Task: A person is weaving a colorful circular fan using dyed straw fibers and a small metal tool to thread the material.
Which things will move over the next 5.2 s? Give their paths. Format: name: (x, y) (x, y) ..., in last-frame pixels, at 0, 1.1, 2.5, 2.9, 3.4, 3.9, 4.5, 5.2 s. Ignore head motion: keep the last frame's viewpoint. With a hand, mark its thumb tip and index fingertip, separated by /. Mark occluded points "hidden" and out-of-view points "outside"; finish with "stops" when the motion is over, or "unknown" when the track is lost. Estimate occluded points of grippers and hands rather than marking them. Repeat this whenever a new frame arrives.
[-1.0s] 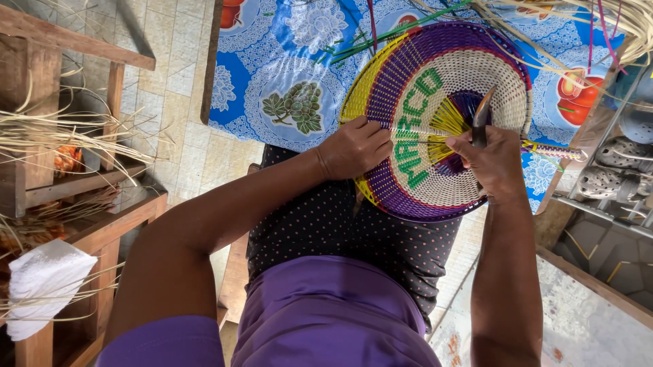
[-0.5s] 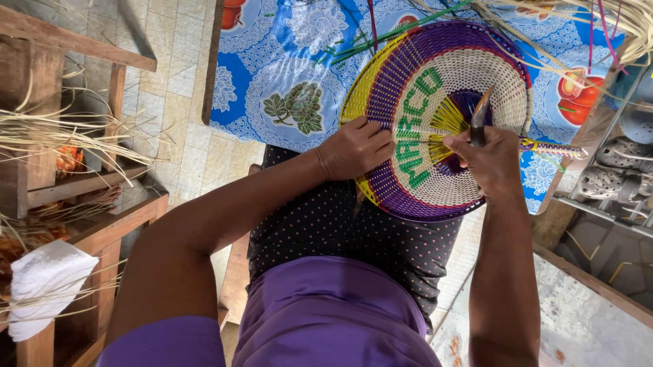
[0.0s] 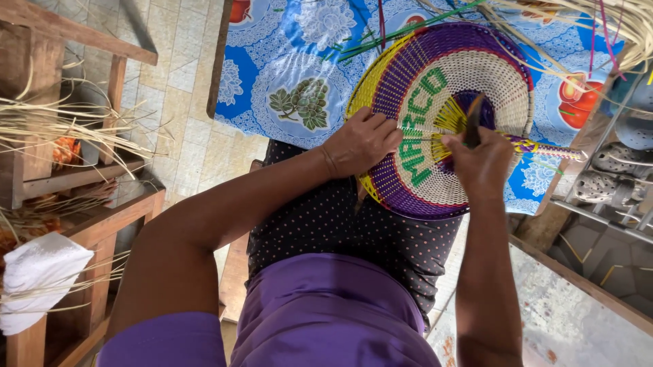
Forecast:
round woven straw fan: (439, 121) (442, 123) (441, 126) (437, 128) (440, 136) (435, 132) stops
small knife: (472, 122) (443, 117) (445, 126) (439, 127) (439, 129) (447, 127) (443, 129) (446, 132)
green straw strand: (414, 140) (375, 141) (411, 139) (341, 145) (338, 150) (411, 140) (324, 158) (256, 147)
left hand: (403, 148)/(395, 134) (354, 160)/(355, 158) (395, 134)/(388, 150) (314, 151)/(314, 153) (379, 138)/(365, 132) (400, 139)/(404, 136) (307, 177)/(295, 176) (390, 144)/(384, 156)
right hand: (436, 141)/(457, 145) (406, 142)/(450, 136) (436, 144)/(449, 151) (437, 142)/(448, 144) (423, 142)/(448, 155) (437, 140)/(446, 148) (419, 146)/(445, 156) (433, 142)/(441, 149)

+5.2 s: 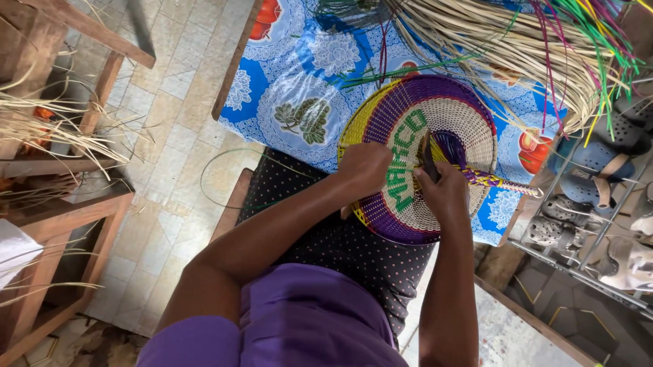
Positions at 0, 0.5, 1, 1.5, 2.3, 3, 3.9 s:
small knife: (428, 161) (429, 160) (429, 160) (429, 159) (429, 158) (415, 188) (398, 192)
green straw strand: (255, 153) (338, 167) (334, 164) (335, 166) (333, 165) (355, 170) (346, 176)
left hand: (379, 166)/(373, 176) (345, 166)/(338, 169) (337, 166)/(332, 165) (333, 167)/(330, 165) (331, 166)/(327, 164) (359, 188)/(344, 175) (385, 165)/(378, 177)
right hand: (418, 169)/(423, 176) (419, 169)/(424, 176) (420, 168)/(425, 174) (420, 168)/(424, 174) (420, 168)/(424, 174) (420, 193)/(409, 179) (407, 204)/(399, 185)

